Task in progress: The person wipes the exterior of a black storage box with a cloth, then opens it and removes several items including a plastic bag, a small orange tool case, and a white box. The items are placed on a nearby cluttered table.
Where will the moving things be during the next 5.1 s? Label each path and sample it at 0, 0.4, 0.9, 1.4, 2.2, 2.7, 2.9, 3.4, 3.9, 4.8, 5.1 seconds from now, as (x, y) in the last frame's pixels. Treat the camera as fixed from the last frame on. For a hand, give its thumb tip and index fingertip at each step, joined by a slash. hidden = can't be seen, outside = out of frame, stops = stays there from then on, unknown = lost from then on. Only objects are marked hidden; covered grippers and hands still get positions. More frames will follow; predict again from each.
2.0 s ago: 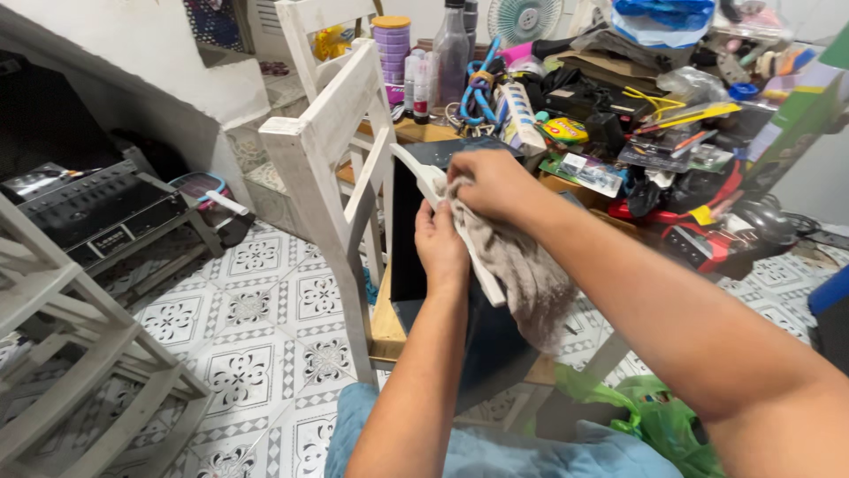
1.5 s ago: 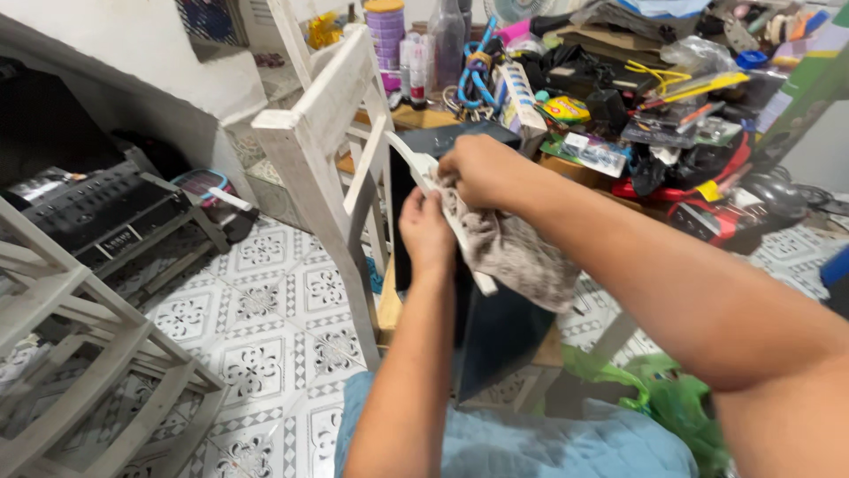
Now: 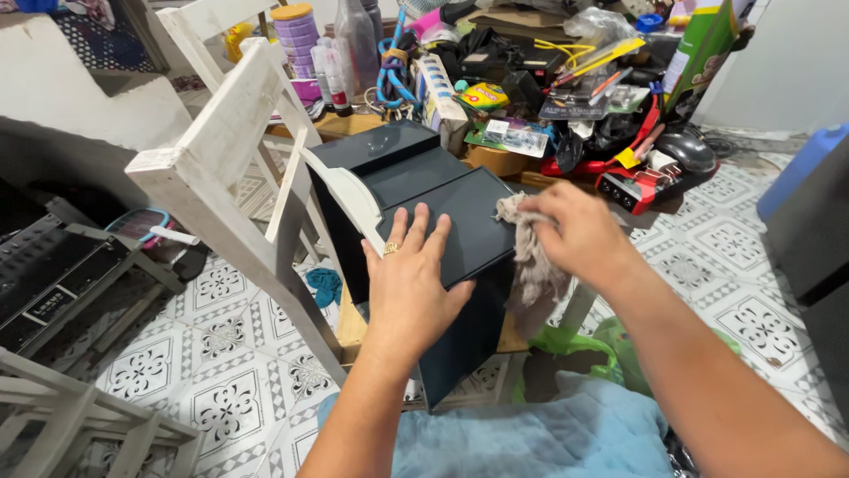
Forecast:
black plastic drawer box with white handle: (431, 252) (416, 252) (415, 248) (420, 245) (409, 253) (378, 268) (372, 265) (378, 267) (391, 264) (386, 263) (426, 257)
beige cleaning cloth: (535, 259) (525, 244) (525, 239) (554, 317) (489, 251) (440, 235) (441, 261) (448, 265) (484, 240) (454, 266) (570, 257)
left hand: (465, 288)/(442, 212) (465, 286)/(439, 217) (463, 284)/(438, 215) (470, 280)/(441, 207) (395, 249)/(360, 226) (408, 254)/(376, 221) (409, 255)/(372, 215) (405, 254)/(375, 220) (409, 253)/(378, 220) (410, 258)/(382, 226) (438, 258)/(446, 256)
right hand: (542, 221)/(526, 206) (496, 178)/(484, 168) (480, 163)/(469, 157) (562, 285)/(552, 271) (507, 213)/(481, 194) (410, 183)/(399, 160) (372, 207)/(366, 183) (354, 188)/(342, 176) (439, 190)/(441, 173) (409, 227)/(392, 219) (567, 221)/(552, 204)

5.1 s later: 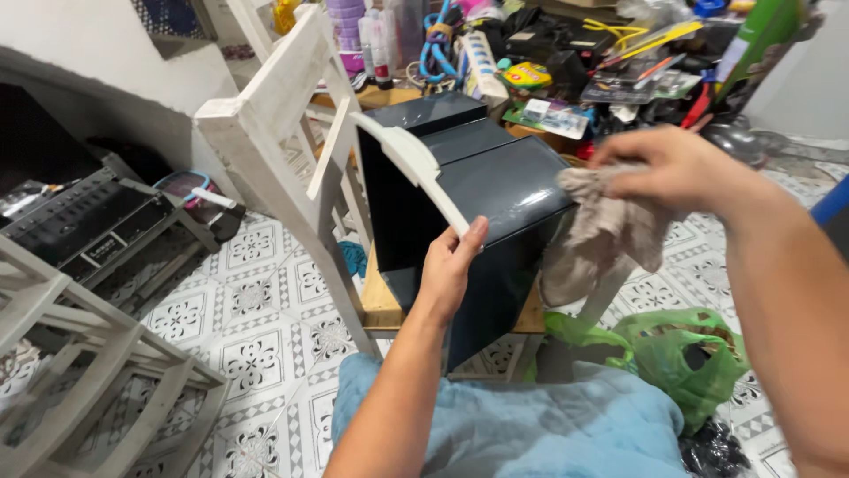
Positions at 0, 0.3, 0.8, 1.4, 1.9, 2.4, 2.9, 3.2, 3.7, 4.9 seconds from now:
black plastic drawer box with white handle: (464, 219) (487, 213) (509, 252) (477, 257) (479, 259) (476, 256) (489, 259) (482, 262) (489, 259) (480, 260)
beige cleaning cloth: (604, 232) (595, 325) (588, 236) (521, 109) (439, 240) (551, 230) (424, 231) (481, 238) (436, 209) (484, 224)
left hand: (476, 220)/(483, 221) (498, 178)/(507, 186) (382, 232)/(394, 215) (348, 261)/(376, 241) (348, 254)/(354, 268) (364, 238)/(361, 207) (378, 219)/(364, 212) (371, 211)/(360, 183) stops
right hand: (604, 196)/(591, 180) (593, 286)/(582, 261) (578, 222)/(567, 198) (551, 64)/(548, 32) (427, 242)/(455, 192) (555, 218)/(547, 203) (385, 237)/(379, 217) (485, 228)/(473, 205) (420, 202)/(413, 187) (485, 235)/(474, 223)

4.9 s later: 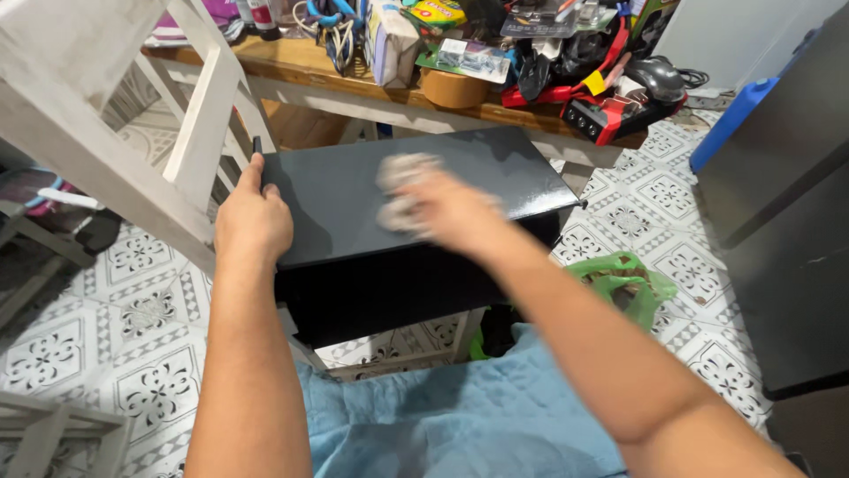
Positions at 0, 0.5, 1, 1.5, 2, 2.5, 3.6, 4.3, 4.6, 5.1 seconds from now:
black plastic drawer box with white handle: (414, 236) (420, 233) (409, 238) (421, 223) (420, 225) (419, 225) (424, 228) (410, 246) (406, 254) (444, 289)
beige cleaning cloth: (414, 195) (366, 204) (506, 169) (296, 161) (296, 210) (299, 221) (383, 243) (517, 226) (520, 236) (598, 232)
left hand: (273, 190)/(255, 156) (275, 187)/(257, 156) (268, 191)/(249, 164) (257, 188)/(250, 178) (255, 183)/(248, 172) (253, 181)/(247, 174) (262, 183)/(255, 176) (305, 306)/(242, 275) (289, 325)/(259, 306) (304, 269)/(283, 279)
right hand: (416, 207)/(403, 196) (356, 227)/(348, 202) (503, 179)/(491, 163) (280, 182)/(279, 178) (300, 217)/(283, 207) (309, 241)/(294, 230) (383, 260)/(346, 241) (523, 225)/(500, 205) (531, 223)/(503, 203) (627, 212)/(639, 164)

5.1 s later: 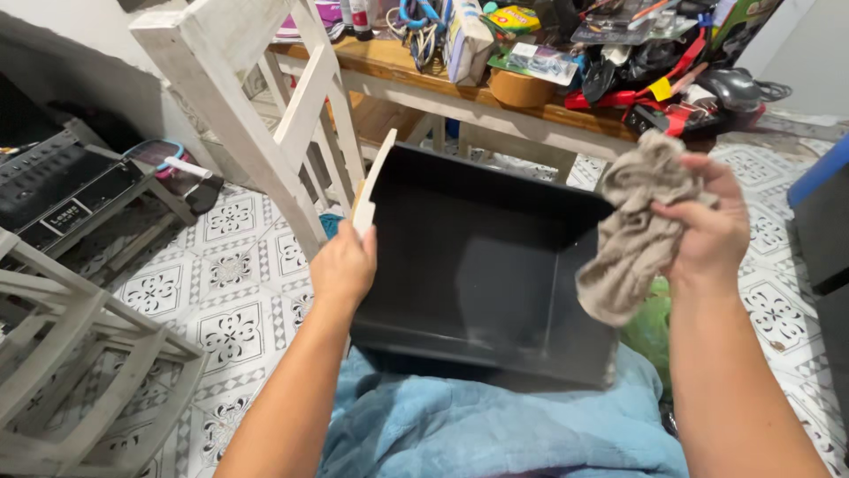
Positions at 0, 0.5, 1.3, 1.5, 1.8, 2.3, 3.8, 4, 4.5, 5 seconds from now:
black plastic drawer box with white handle: (484, 266) (464, 243) (445, 238) (459, 215) (465, 222) (458, 235) (467, 231) (458, 235) (472, 228) (470, 226)
beige cleaning cloth: (637, 226) (552, 317) (568, 207) (563, 159) (582, 103) (538, 190) (429, 164) (500, 172) (421, 181) (569, 158)
left hand: (366, 226)/(347, 233) (358, 216)/(339, 204) (343, 177)/(335, 195) (339, 139)/(337, 160) (335, 135)/(330, 155) (343, 131)/(339, 151) (334, 131)/(346, 154) (331, 130)/(345, 151) (332, 129)/(338, 141) (329, 136)/(330, 136)
right hand: (668, 209)/(686, 163) (561, 314)/(534, 283) (557, 164)/(534, 132) (548, 125)/(531, 89) (585, 68)/(595, 17) (528, 179)/(541, 151) (405, 181)/(388, 163) (492, 168)/(486, 146) (364, 187)/(352, 178) (570, 155)/(578, 136)

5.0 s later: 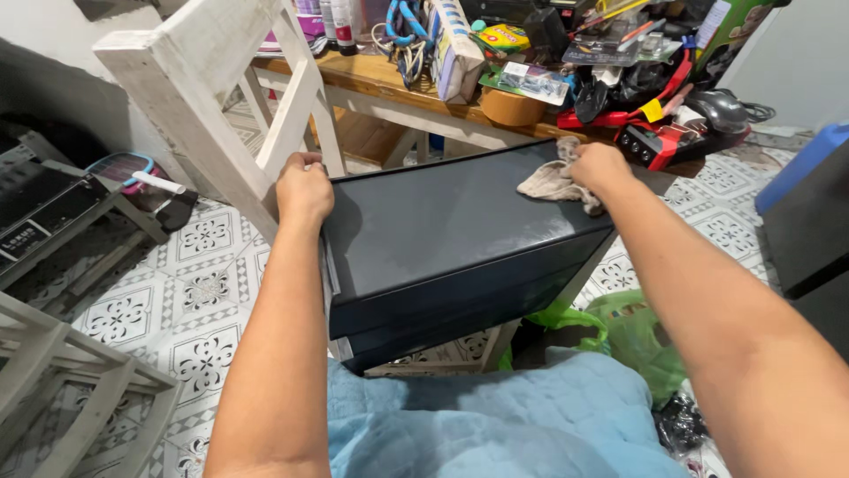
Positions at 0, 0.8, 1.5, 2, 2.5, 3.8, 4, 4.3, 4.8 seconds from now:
black plastic drawer box with white handle: (464, 252) (453, 254) (469, 247) (466, 252) (460, 253) (456, 253) (457, 255) (462, 252) (490, 234)
beige cleaning cloth: (560, 179) (462, 245) (383, 259) (398, 264) (492, 205) (515, 245) (581, 232) (572, 301) (675, 248)
left hand: (314, 162)/(315, 161) (314, 162)/(319, 162) (313, 163)/(315, 163) (314, 163)/(319, 162) (311, 160)/(316, 160) (318, 162)/(326, 160) (364, 178)/(359, 171) (520, 172)/(495, 170) (528, 111)/(500, 133)
right hand: (561, 176)/(568, 157) (461, 227)/(452, 207) (341, 227)/(332, 220) (392, 296)/(359, 293) (449, 193)/(451, 191) (498, 226)/(497, 215) (597, 208)/(603, 201) (629, 257)/(626, 243) (692, 287)/(699, 256)

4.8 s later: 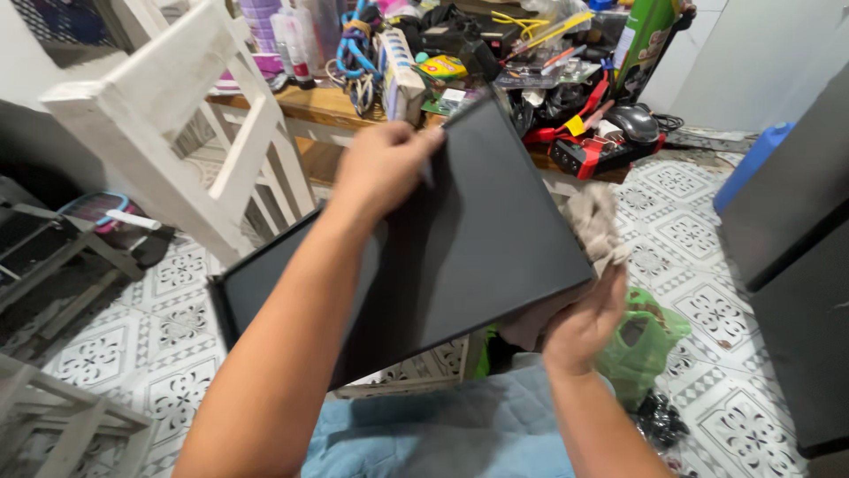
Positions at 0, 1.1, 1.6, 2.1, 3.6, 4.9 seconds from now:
black plastic drawer box with white handle: (418, 246) (396, 235) (388, 240) (384, 245) (378, 234) (379, 224)
beige cleaning cloth: (584, 246) (429, 108) (433, 170) (411, 169) (439, 148) (458, 325)
left hand: (435, 134)/(420, 155) (253, 128)/(270, 149) (243, 140)/(265, 157) (243, 149)/(268, 166) (243, 143)/(264, 157) (274, 142)/(264, 154)
right hand: (600, 280)/(605, 252) (429, 4)/(433, 16) (366, 142)/(378, 119) (375, 133)/(364, 116) (423, 148)/(412, 126) (449, 277)/(440, 276)

